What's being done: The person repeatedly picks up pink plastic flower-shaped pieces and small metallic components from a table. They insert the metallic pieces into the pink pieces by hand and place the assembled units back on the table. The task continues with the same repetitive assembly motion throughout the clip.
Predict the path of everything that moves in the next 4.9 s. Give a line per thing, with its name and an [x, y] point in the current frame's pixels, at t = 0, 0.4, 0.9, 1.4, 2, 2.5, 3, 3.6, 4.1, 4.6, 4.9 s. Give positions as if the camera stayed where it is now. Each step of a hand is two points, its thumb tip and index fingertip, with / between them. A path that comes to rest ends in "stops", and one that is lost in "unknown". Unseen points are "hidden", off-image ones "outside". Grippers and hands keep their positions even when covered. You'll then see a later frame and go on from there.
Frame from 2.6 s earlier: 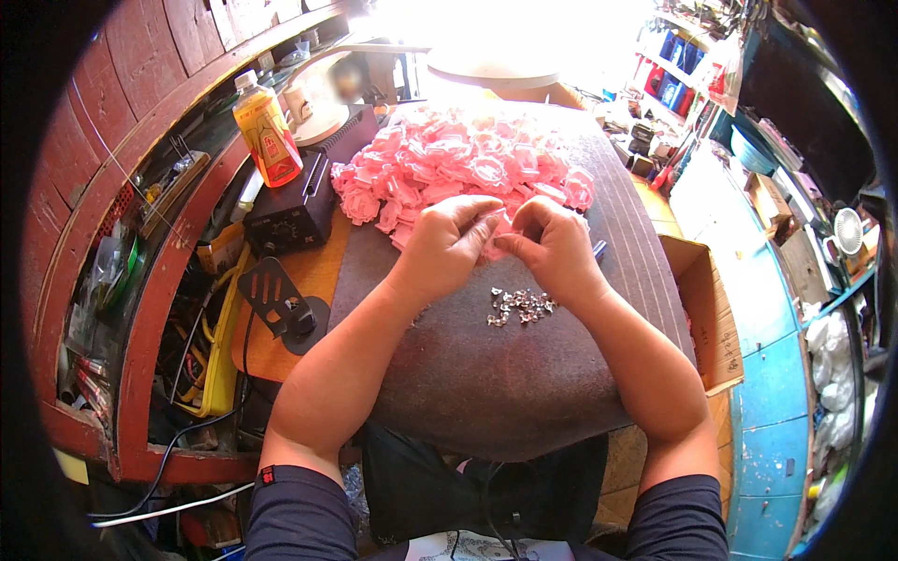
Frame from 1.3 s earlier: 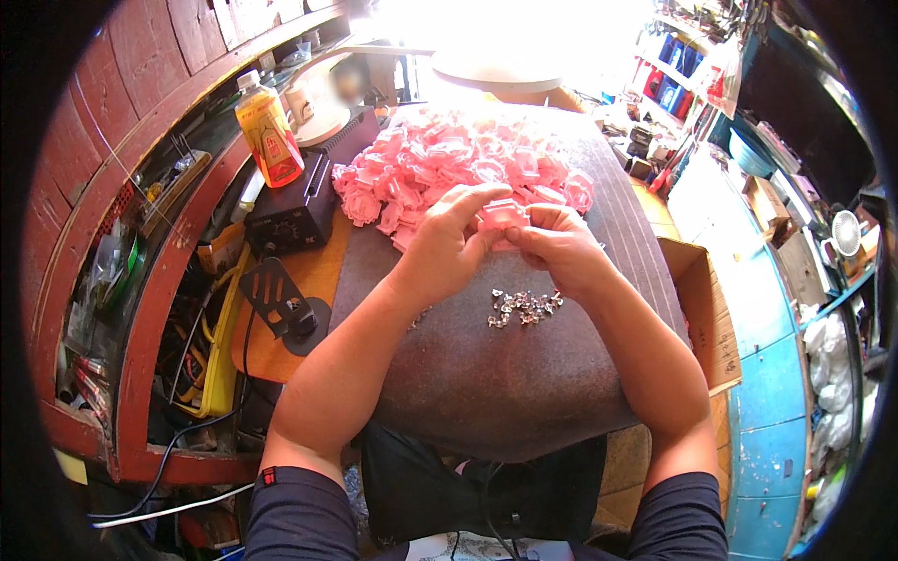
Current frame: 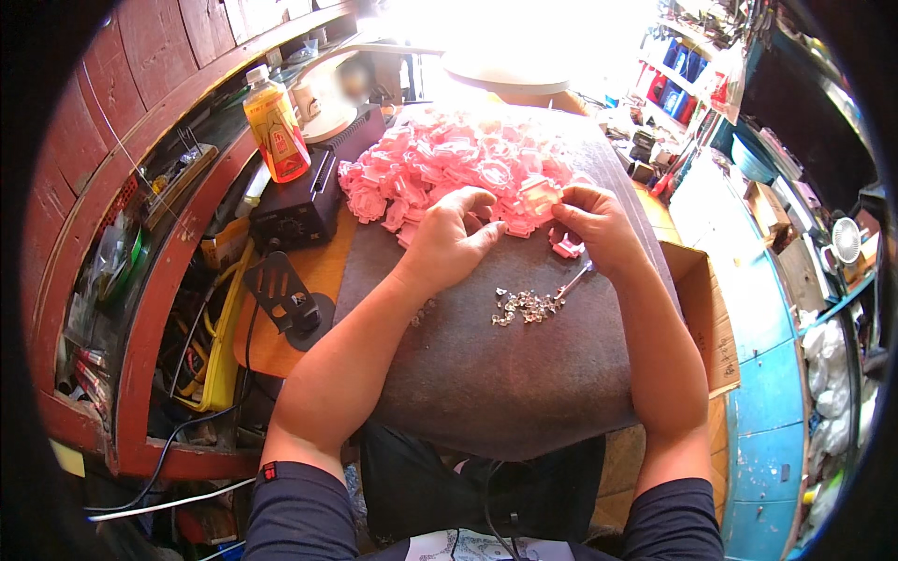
pink plastic flower piece: [540, 196] [501, 216] [484, 204] [484, 211] [500, 229] [503, 231] [502, 231] [503, 228] [497, 230] [502, 226] [434, 165]
left hand: [500, 226]/[491, 202] [504, 216]/[500, 196] [483, 205]/[479, 183] [482, 213]/[476, 190] [494, 227]/[492, 204] [501, 236]/[499, 207] [504, 235]/[502, 212] [501, 239]/[505, 205] [496, 241]/[500, 210] [503, 231]/[505, 198] [437, 166]/[426, 142]
right hand: [551, 208]/[545, 211] [521, 224]/[515, 224] [510, 293]/[508, 286] [516, 257]/[516, 255] [522, 232]/[521, 236] [521, 241]/[522, 243] [519, 243]/[530, 242] [519, 237]/[525, 236] [509, 236]/[503, 229] [514, 238]/[507, 229] [450, 313]/[424, 290]

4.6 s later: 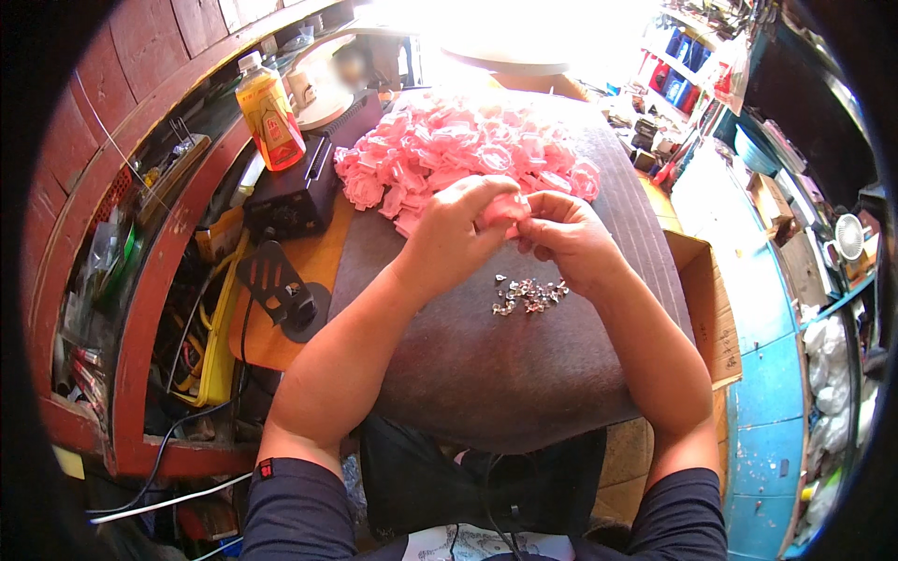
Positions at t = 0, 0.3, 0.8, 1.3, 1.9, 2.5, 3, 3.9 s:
pink plastic flower piece: [505, 212] [434, 149] [458, 170] [494, 237] [494, 244] [496, 218] [498, 223] [492, 204]
small bunch of dark metal springs: [425, 297] [425, 297] [476, 273] stops
left hand: [505, 217]/[508, 182] [438, 149]/[426, 125] [461, 172]/[454, 145] [502, 217]/[503, 209] [506, 225]/[508, 212] [490, 202]/[494, 192] [493, 209]/[499, 193] [485, 191]/[493, 179]
right hand: [517, 224]/[510, 215] [450, 301]/[424, 278] [489, 271]/[486, 259] [521, 205]/[516, 202] [514, 208]/[512, 208] [519, 207]/[522, 210] [509, 228]/[510, 227] [504, 236]/[501, 226]

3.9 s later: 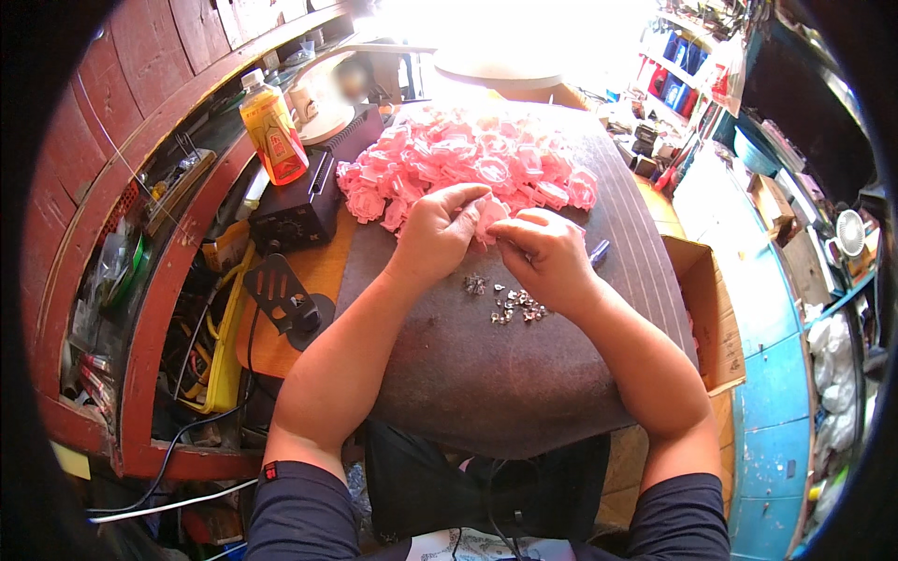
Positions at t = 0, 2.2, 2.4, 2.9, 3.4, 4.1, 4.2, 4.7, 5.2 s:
pink plastic flower piece: hidden [558, 230] [513, 228] [480, 202] [497, 242] [500, 254] stops
left hand: [481, 203]/[489, 191] [492, 212]/[486, 201] [505, 214]/[507, 216] [472, 190]/[470, 179] [501, 231]/[507, 219] [509, 233]/[513, 224] stops
right hand: [500, 247]/[497, 237] [551, 235]/[551, 208] [514, 251]/[511, 201] [501, 292]/[510, 280] [527, 207]/[526, 214] [520, 223]/[512, 223] [520, 224]/[512, 224] [514, 228]/[510, 229] [512, 231]/[510, 233]

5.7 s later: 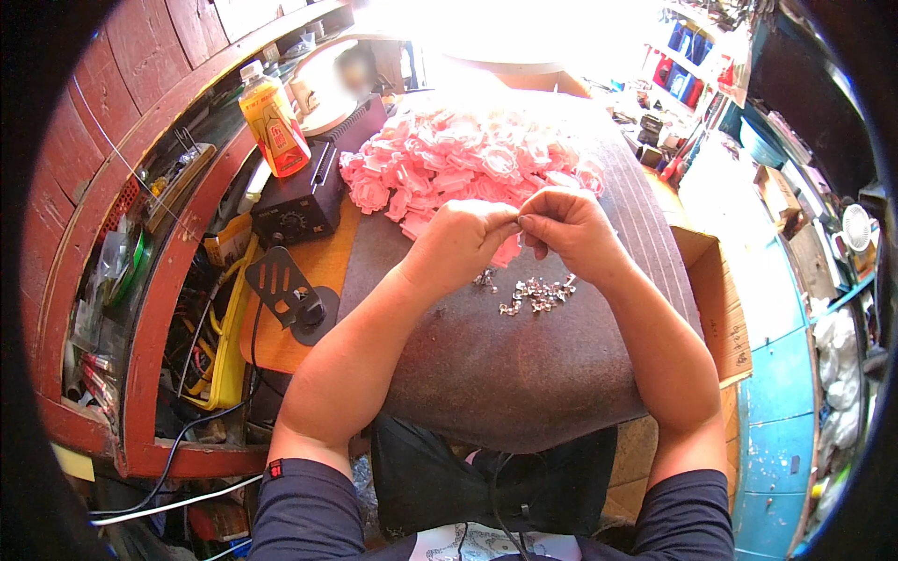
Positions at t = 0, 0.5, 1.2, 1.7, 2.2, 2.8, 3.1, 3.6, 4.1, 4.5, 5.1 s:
pink plastic flower piece: [505, 250] [501, 251] [502, 217] [508, 228] [496, 210] [500, 214] [506, 208] [479, 184] [499, 256] [499, 258] [500, 223]
left hand: [517, 230]/[521, 220] [509, 233]/[511, 223] [496, 219]/[501, 192] [505, 226]/[515, 197] [495, 216]/[497, 183] [504, 218]/[505, 195] [507, 208]/[508, 182] [477, 188]/[471, 157] [509, 238]/[510, 224] [510, 240]/[510, 228] [494, 211]/[500, 196]
right hand: [518, 220]/[517, 223] [528, 226]/[526, 224] [518, 226]/[520, 229] [516, 236]/[528, 227] [512, 219]/[509, 216] [514, 227]/[515, 225] [512, 220]/[511, 221] [504, 267]/[502, 259] [517, 230]/[517, 228] stops

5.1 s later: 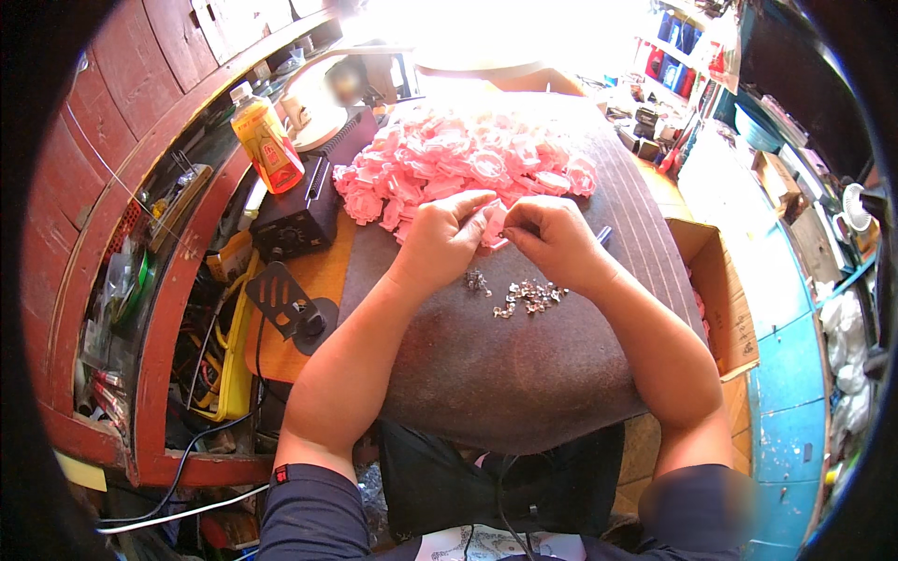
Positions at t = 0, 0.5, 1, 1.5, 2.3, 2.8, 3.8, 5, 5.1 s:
pink plastic flower piece: [491, 227] [495, 232] [490, 221] [487, 217] [492, 202] [632, 118] hidden hidden hidden
pink plastic flower piece: hidden hidden hidden hidden hidden hidden [496, 202] [457, 199] [459, 202]
left hand: [484, 216]/[490, 200] [498, 215]/[500, 202] [484, 207]/[491, 195] [480, 201]/[485, 187] [487, 215]/[489, 181] [474, 188]/[444, 150] [493, 195]/[495, 199] [463, 188]/[466, 176] [464, 187]/[467, 180]
right hand: [509, 234]/[511, 232] [507, 238]/[512, 238] [505, 232]/[503, 229] [506, 246]/[497, 234] [506, 214]/[501, 218] [626, 143]/[601, 137] [513, 209]/[512, 209] [487, 246]/[486, 241] [488, 242]/[488, 236]

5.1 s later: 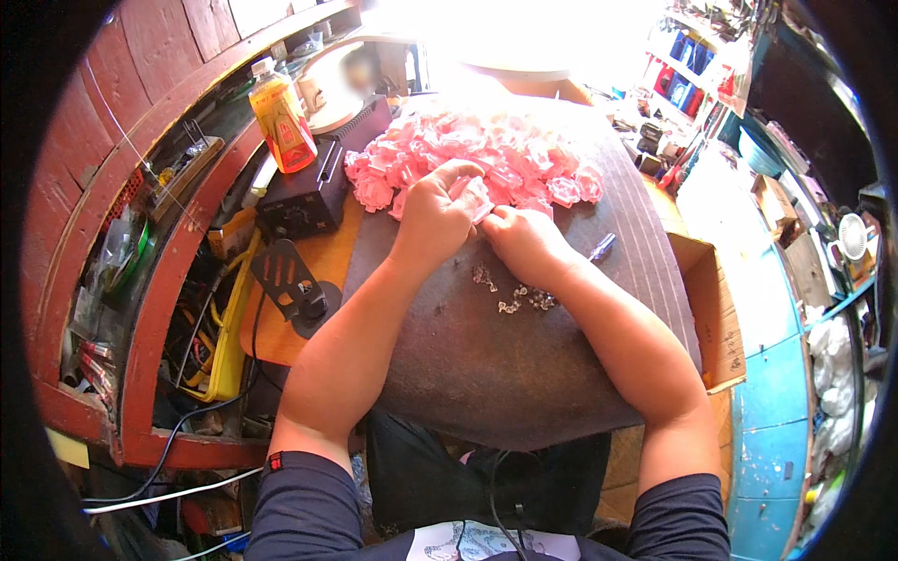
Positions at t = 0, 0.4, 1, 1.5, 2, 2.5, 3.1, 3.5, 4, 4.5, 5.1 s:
pink plastic flower piece: [471, 196] [486, 237] [494, 241] [493, 230] [498, 239] [499, 238] [493, 213] [493, 214] [505, 213] [477, 186] [491, 258]
left hand: [478, 182]/[480, 176] [500, 199]/[503, 223] [505, 209]/[509, 219] [492, 205]/[494, 207] [501, 213]/[499, 215] [504, 213]/[502, 213] [505, 217]/[505, 193] [496, 224]/[504, 197] [510, 220]/[515, 192] [478, 190]/[471, 161] [514, 240]/[510, 245]
right hand: [494, 239]/[494, 233] [522, 211]/[525, 205] [512, 216]/[513, 215] [509, 232]/[510, 231] [506, 239]/[510, 232] [509, 242]/[511, 231] [510, 213]/[502, 212] [508, 217]/[500, 214] [512, 224]/[506, 219] [497, 271]/[494, 264] [518, 216]/[513, 217]

